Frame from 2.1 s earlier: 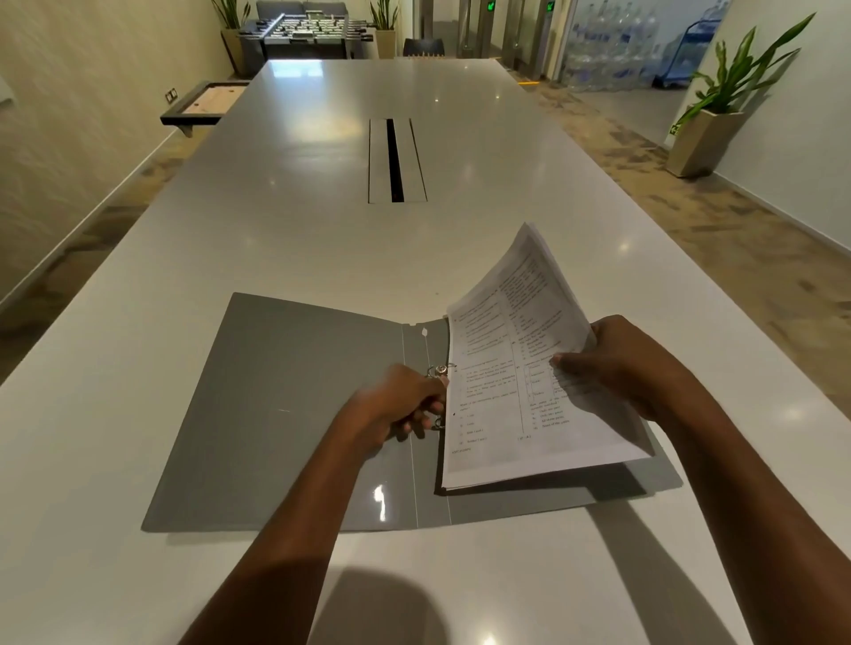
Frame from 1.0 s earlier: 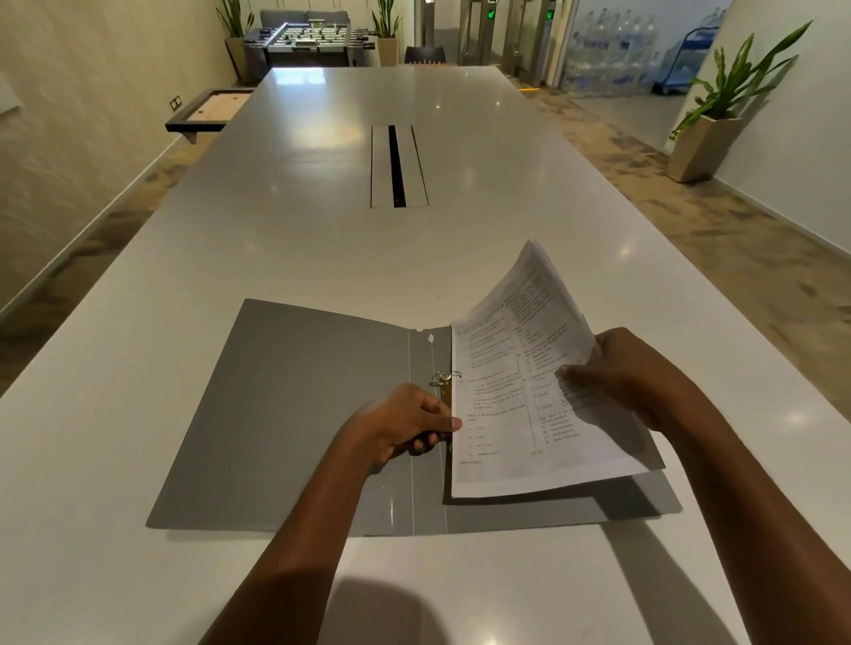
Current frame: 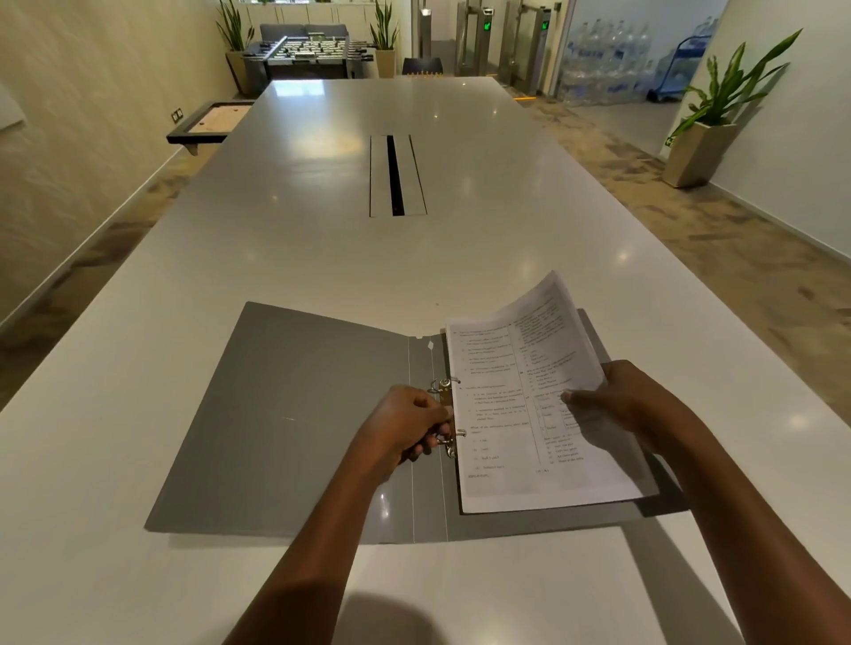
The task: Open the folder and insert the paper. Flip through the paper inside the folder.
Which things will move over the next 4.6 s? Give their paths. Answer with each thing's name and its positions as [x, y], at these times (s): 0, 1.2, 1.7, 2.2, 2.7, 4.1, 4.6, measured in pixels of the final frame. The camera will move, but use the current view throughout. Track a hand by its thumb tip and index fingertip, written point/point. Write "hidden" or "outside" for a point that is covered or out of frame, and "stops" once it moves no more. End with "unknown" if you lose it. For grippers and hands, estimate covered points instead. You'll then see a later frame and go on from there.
grey ring binder folder: [415, 439] [415, 439] [418, 438] [422, 436] [422, 436] [436, 474] [436, 474]
stack of printed paper sheets: [535, 406] [523, 427] [527, 426] [527, 426] [527, 426] [538, 435] [505, 438]
left hand: [444, 412]/[446, 422] [435, 397]/[433, 399] [432, 378]/[443, 384] [423, 392]/[435, 381] [454, 382]/[452, 389] [487, 401]/[474, 380] [390, 385]/[408, 395]
right hand: [563, 398]/[566, 388] [574, 410]/[594, 391] [475, 384]/[469, 370] [473, 394]/[460, 385] [474, 395]/[456, 383] [558, 499]/[612, 458] [482, 542]/[484, 468]

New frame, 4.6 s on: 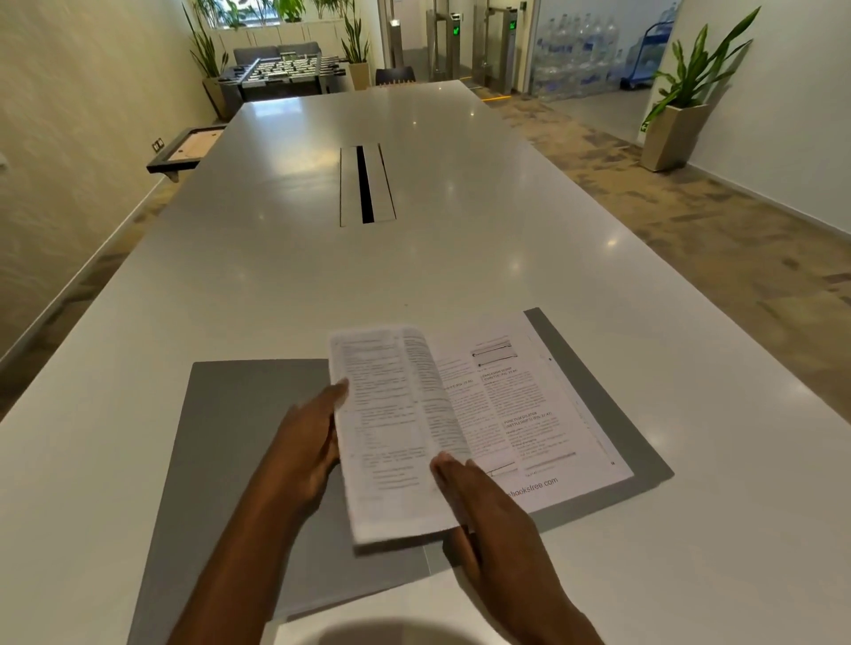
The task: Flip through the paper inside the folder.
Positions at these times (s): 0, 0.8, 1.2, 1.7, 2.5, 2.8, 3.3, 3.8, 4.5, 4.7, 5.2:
stack of printed paper sheets: [465, 426] [448, 434] [446, 436] [450, 430] [445, 440] [444, 439] [443, 433] [445, 435] [441, 439] [441, 438] [378, 446]
left hand: [350, 383]/[369, 392] [321, 429]/[319, 400] [323, 428]/[312, 393] [305, 397]/[323, 408] [342, 423]/[322, 403] [343, 422]/[325, 399] [339, 415]/[324, 395] [315, 381]/[324, 389] [330, 408]/[318, 393] [330, 407]/[317, 391] [313, 394]/[318, 391]
right hand: [448, 528]/[441, 455] [521, 490]/[588, 459] [518, 492]/[571, 455] [437, 531]/[421, 456] [532, 494]/[595, 470] [528, 492]/[584, 464] [462, 512]/[460, 447] [407, 555]/[406, 485] [533, 489]/[591, 461] [529, 487]/[586, 459] [455, 514]/[462, 449]

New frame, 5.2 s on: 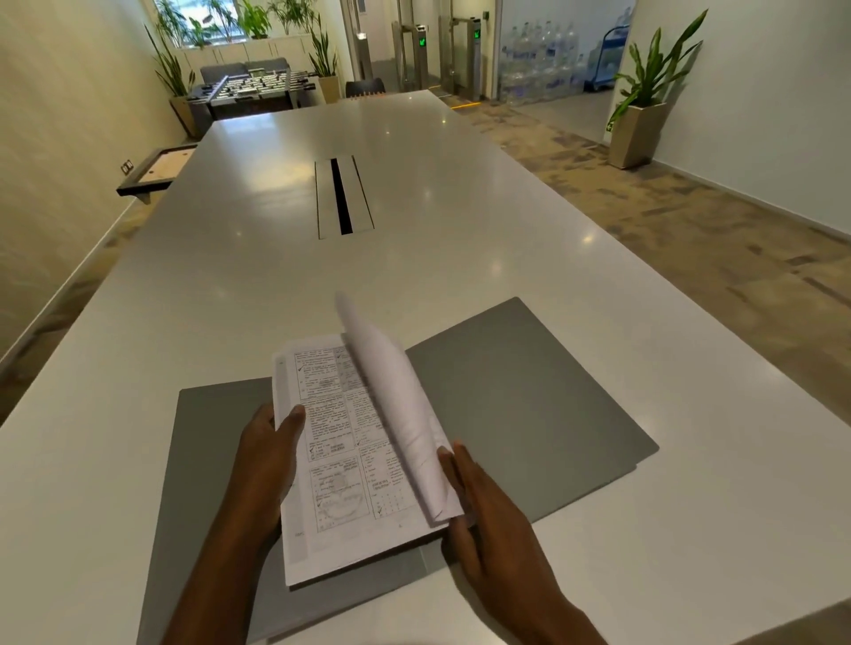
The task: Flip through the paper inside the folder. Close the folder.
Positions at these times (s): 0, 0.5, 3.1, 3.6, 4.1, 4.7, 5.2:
grey ring binder folder: [396, 465] [396, 465] [405, 443] [411, 409] [432, 433] [406, 401] [388, 368]
stack of printed paper sheets: [370, 452] [364, 450] [427, 429] hidden hidden hidden hidden
right hand: [449, 512]/[451, 448] [418, 522]/[426, 444] [512, 400]/[504, 399] [432, 394]/[434, 363] [456, 442]/[451, 417] [430, 442]/[427, 385] [406, 384]/[405, 341]

